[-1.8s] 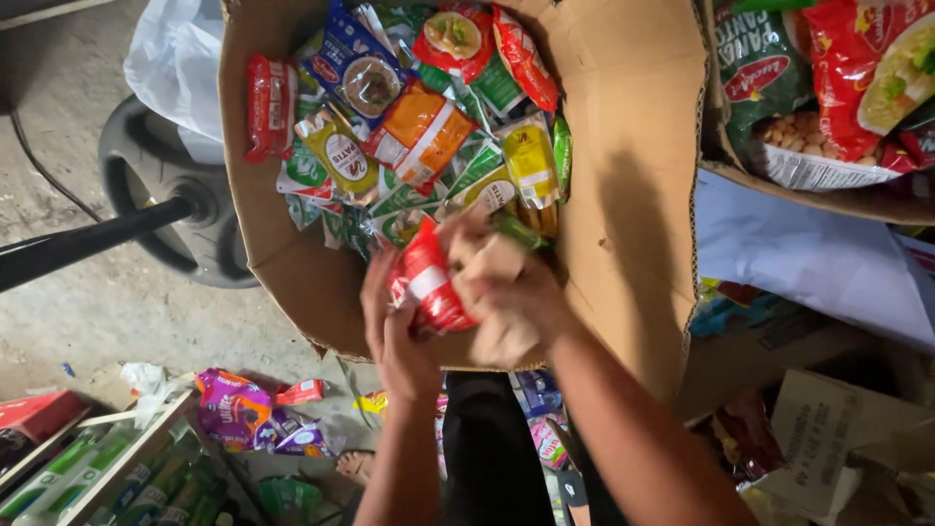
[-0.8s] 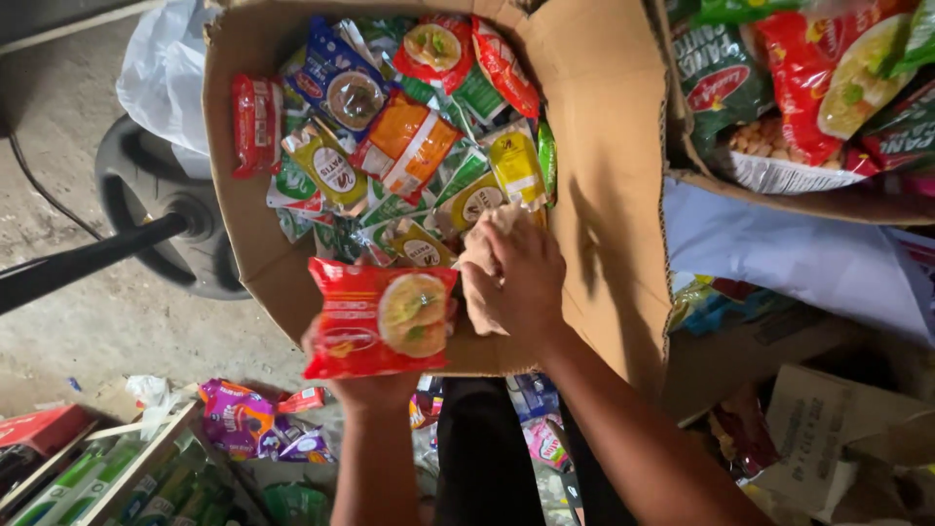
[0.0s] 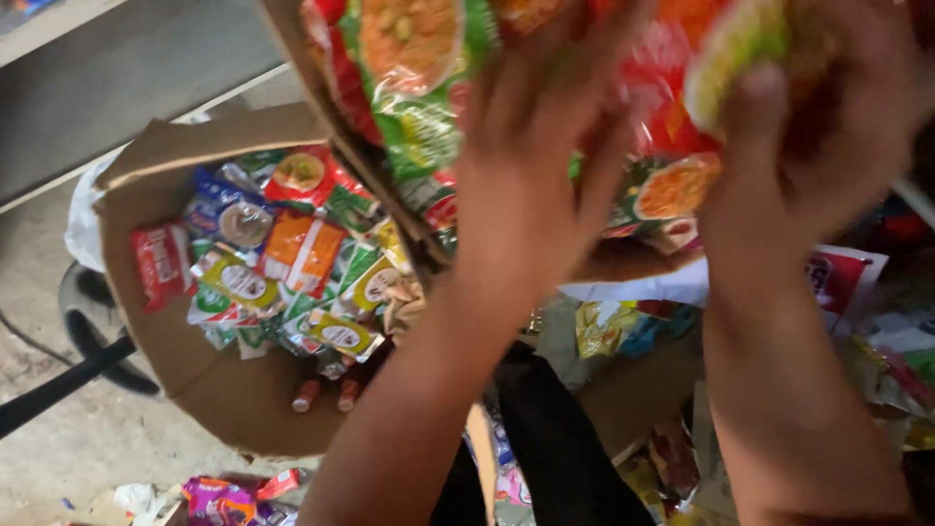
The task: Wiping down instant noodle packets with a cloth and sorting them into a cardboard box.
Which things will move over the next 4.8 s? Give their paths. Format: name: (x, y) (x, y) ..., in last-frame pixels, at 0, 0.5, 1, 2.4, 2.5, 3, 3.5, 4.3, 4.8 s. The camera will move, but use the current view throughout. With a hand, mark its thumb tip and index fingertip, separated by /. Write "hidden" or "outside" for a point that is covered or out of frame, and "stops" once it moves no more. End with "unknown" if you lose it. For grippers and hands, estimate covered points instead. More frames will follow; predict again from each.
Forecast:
beige wiping cloth: (405, 304) (405, 304) (405, 304) (268, 399) (274, 403) (274, 442) (316, 403) (225, 461) (356, 327)
red chicken noodle packet: (701, 70) outside (533, 37) hidden hidden hidden hidden hidden hidden
red-orange pancit canton packet: (301, 251) (301, 251) (301, 251) (285, 351) (271, 384) (287, 406) (286, 435) (236, 388) (281, 397)
left hand: (618, 127)/(612, 38) (619, 7)/outside (299, 295)/(287, 277) (242, 384)/(301, 362) (247, 411)/(308, 377) (293, 449)/(329, 401) (243, 459)/(286, 403) (212, 439)/(257, 385) (201, 422)/(238, 380)

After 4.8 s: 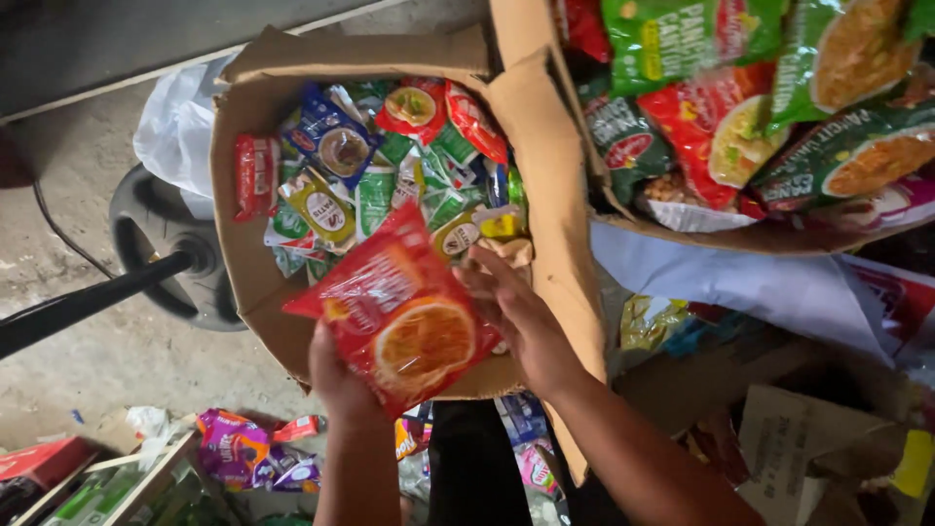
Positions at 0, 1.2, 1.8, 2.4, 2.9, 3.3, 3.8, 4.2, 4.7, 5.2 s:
beige wiping cloth: (507, 263) (507, 263) (507, 263) (507, 263) (423, 254) (400, 253) (321, 281) (365, 281) (255, 319) (372, 349)
red-orange pancit canton packet: (397, 314) outside hidden hidden hidden hidden hidden hidden hidden hidden
red instant noodle packet: (256, 177) (256, 177) (256, 177) (256, 177) (276, 174) (286, 203) (374, 324) (378, 329) (394, 391) (378, 337)
left hand: (320, 322)/(355, 288) outside (347, 261)/(359, 274) (294, 201)/(240, 181) (306, 199)/(251, 182) (303, 230)/(262, 206) (403, 350)/(388, 312) (387, 358)/(343, 306) (362, 357)/(395, 324) (339, 334)/(392, 318)
right hand: (498, 292)/(480, 253) outside (412, 303)/(426, 260) (481, 259)/(455, 226) (445, 296)/(453, 255) (456, 270)/(457, 258) (407, 285)/(410, 266) (422, 303)/(431, 277) (373, 309)/(365, 287) (393, 369)/(403, 363)

